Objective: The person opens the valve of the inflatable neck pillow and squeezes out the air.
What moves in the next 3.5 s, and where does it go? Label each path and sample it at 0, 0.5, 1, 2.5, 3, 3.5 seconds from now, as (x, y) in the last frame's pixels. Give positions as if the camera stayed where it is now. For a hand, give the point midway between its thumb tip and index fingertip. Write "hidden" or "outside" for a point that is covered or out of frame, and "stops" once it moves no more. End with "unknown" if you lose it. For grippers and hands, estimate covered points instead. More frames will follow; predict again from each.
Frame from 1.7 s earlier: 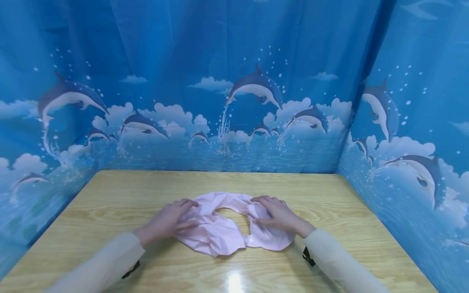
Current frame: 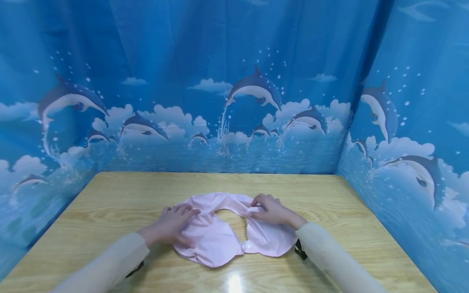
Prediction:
left hand: (197, 227) (192, 229) (189, 228) (187, 226) (185, 233) (179, 233)
right hand: (249, 211) (256, 196) (259, 193) (279, 207) (258, 212) (255, 221)

